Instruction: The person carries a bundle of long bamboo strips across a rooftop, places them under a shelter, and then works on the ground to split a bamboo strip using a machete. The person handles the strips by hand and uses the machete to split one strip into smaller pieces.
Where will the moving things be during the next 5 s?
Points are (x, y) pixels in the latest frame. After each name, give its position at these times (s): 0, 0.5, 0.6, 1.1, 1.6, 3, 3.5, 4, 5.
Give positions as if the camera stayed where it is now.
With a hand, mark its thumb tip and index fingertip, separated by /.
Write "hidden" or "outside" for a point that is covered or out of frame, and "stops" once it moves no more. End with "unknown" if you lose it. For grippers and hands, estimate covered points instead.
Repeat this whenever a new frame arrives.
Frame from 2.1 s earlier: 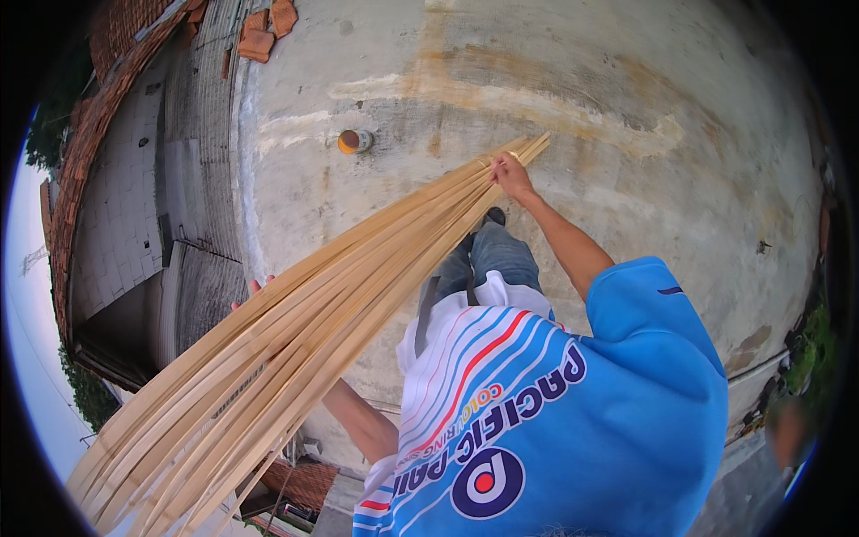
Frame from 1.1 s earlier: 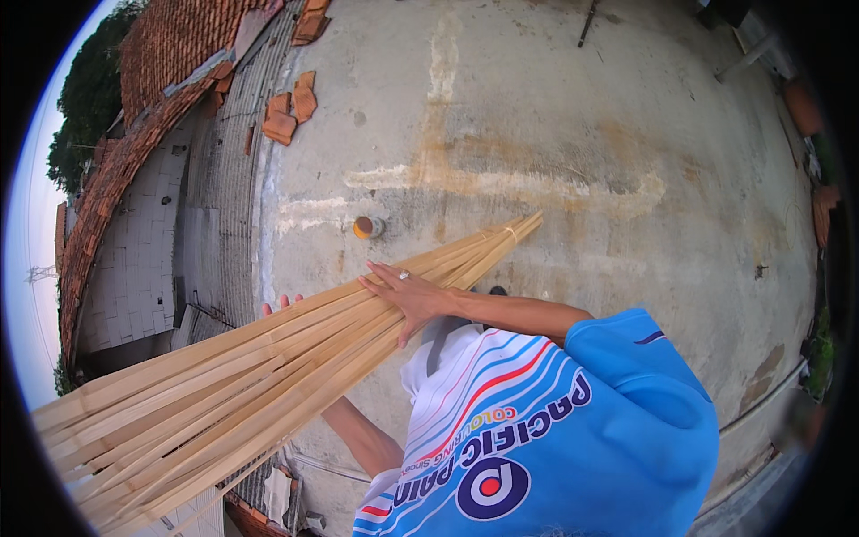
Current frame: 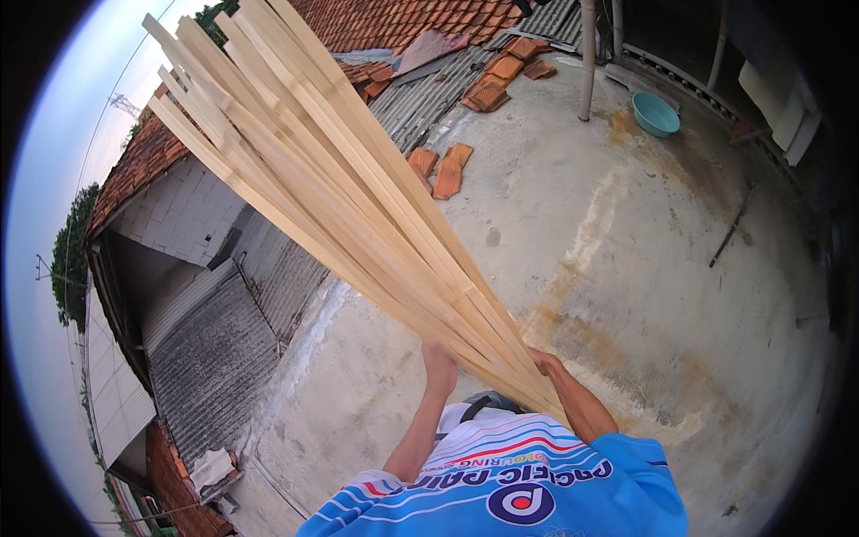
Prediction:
large bundle of bamboo strips: (403, 262) (506, 252) (531, 257) (619, 263) (669, 205) (685, 59) (672, 37) (674, 23) outside
left hand: (433, 330)/(438, 317) (497, 251)/(509, 255) (523, 252)/(535, 257) (608, 246)/(616, 261) (661, 201)/(663, 220) (686, 55)/(686, 65) (670, 33)/(671, 42) (673, 20)/(674, 27) outside
right hand: (505, 352)/(498, 354) (588, 308)/(573, 319) (609, 315)/(594, 330) (655, 323)/(650, 337) (684, 258)/(681, 276) (692, 68)/(695, 80) (673, 42)/(676, 50) (679, 29)/(680, 35) outside

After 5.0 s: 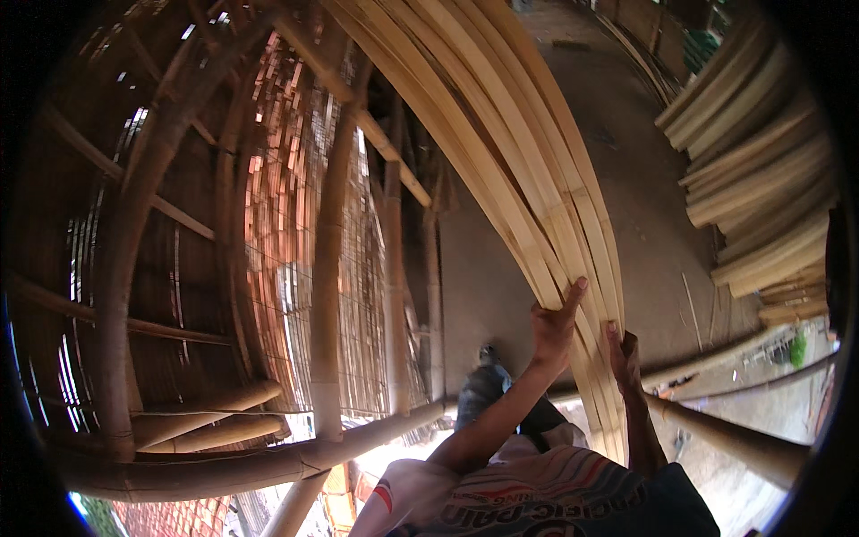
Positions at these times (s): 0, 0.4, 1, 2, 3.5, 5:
large bundle of bamboo strips: (557, 228) (468, 98) (301, 174) (322, 307) (334, 231) (332, 342)
left hand: (584, 283)/(577, 278) (497, 139)/(479, 138) (370, 201)/(364, 212) (314, 327)/(303, 340) (315, 259)/(291, 268) (509, 434)/(517, 434)
right hand: (610, 326)/(608, 345) (541, 196)/(536, 214) (410, 221)/(415, 231) (346, 278)/(340, 260) (446, 275)/(431, 263) (359, 288)/(351, 267)

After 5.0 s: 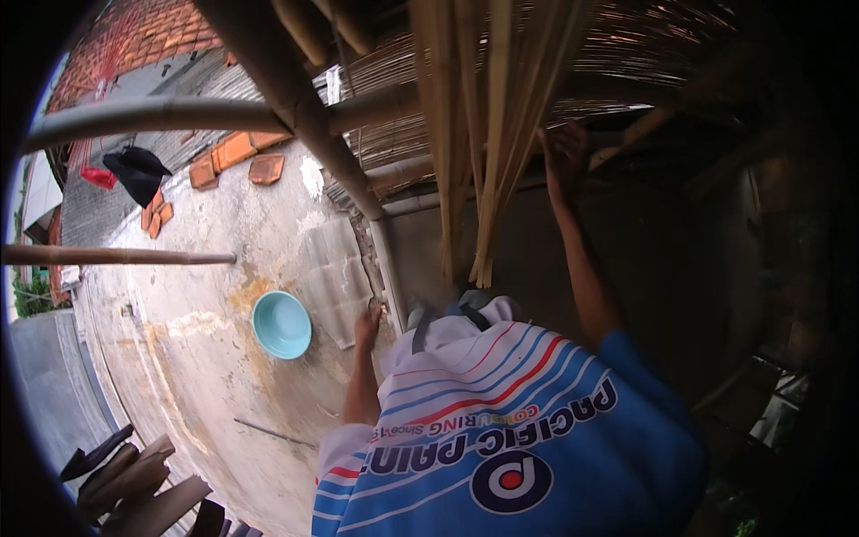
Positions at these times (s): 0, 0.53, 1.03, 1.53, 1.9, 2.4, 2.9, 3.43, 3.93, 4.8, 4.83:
left hand: (379, 300)/(378, 306) (376, 375)/(379, 378) (340, 327)/(347, 324) (339, 394)/(346, 397) (327, 425)/(332, 423) (290, 408)/(298, 404) (223, 353)/(229, 350) (189, 355)/(195, 352) (142, 365)/(144, 362) (172, 385)/(171, 380) (173, 392)/(172, 385)
right hand: (535, 138)/(552, 126) (485, 236)/(487, 254) (429, 210)/(438, 229) (392, 234)/(400, 246) (354, 277)/(367, 284) (290, 305)/(306, 306) (217, 270)/(227, 271) (177, 288)/(183, 284) (139, 309)/(142, 309) (135, 381)/(135, 374) (139, 390)/(138, 383)

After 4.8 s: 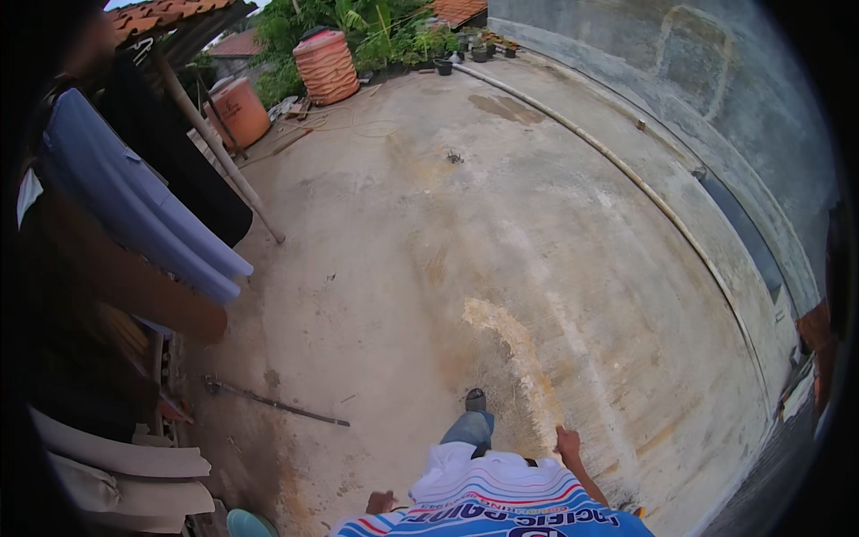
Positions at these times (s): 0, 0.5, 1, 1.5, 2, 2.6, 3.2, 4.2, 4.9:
left hand: (389, 483)/(394, 493) (434, 241)/(439, 244) (376, 334)/(381, 340) (338, 201)/(340, 208) (328, 174)/(332, 182) (292, 165)/(295, 170) (250, 166)/(253, 170) (204, 181)/(201, 188) (197, 186)/(196, 191)
right hand: (556, 428)/(554, 445) (512, 306)/(516, 307) (480, 214)/(482, 219) (379, 155)/(381, 160) (395, 152)/(400, 153) (286, 122)/(290, 125) (287, 141)/(290, 142) (217, 180)/(220, 180) (208, 210)/(207, 203)

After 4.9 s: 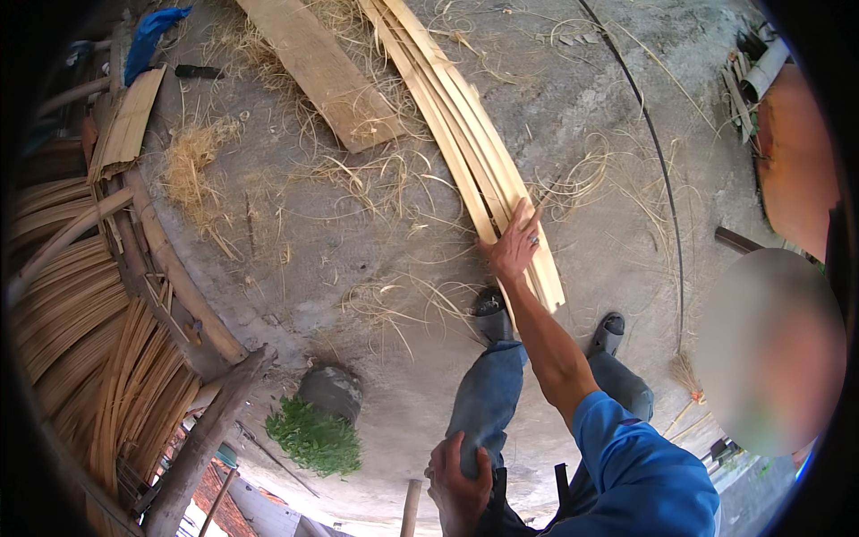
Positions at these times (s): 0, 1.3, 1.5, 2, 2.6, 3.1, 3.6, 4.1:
small bundle of bamboo strips: (450, 107) (759, 463) (754, 476) (761, 483) (730, 470) hidden hidden hidden
left hand: (483, 453)/(461, 438) (595, 331)/(602, 307) (661, 305)/(638, 287) (717, 316)/(668, 310) (678, 510)/(669, 492) unknown
right hand: (481, 243)/(524, 199) outside outside outside/(721, 535) (700, 444)/(701, 412) outside/(727, 512) (705, 522)/(737, 444) (714, 528)/(743, 462)

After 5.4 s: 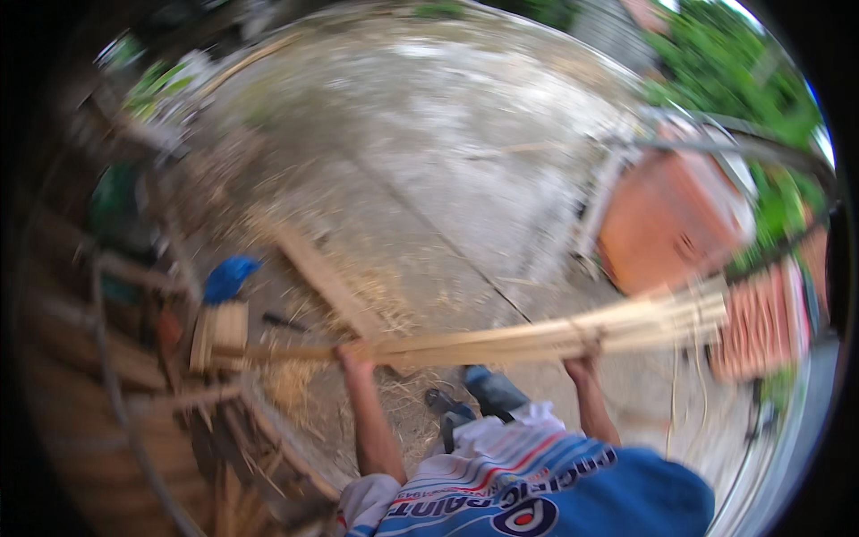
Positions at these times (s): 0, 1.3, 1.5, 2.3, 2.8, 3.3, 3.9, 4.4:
small bundle of bamboo strips: (463, 348) (424, 255) (419, 276) (388, 238) (381, 222) (330, 197) (260, 153) (238, 148)
left hand: (334, 343)/(348, 338) (384, 424)/(382, 431) (397, 430)/(393, 431) (457, 422)/(445, 429) (449, 399)/(433, 411) (391, 299)/(375, 313) (318, 210)/(320, 224) (265, 154)/(280, 167)
right hand: (600, 331)/(571, 325) (453, 193)/(450, 199) (486, 214)/(455, 224) (380, 176)/(367, 186) (363, 195)/(361, 192) (322, 212)/(321, 209) (252, 146)/(255, 147) (240, 146)/(243, 156)

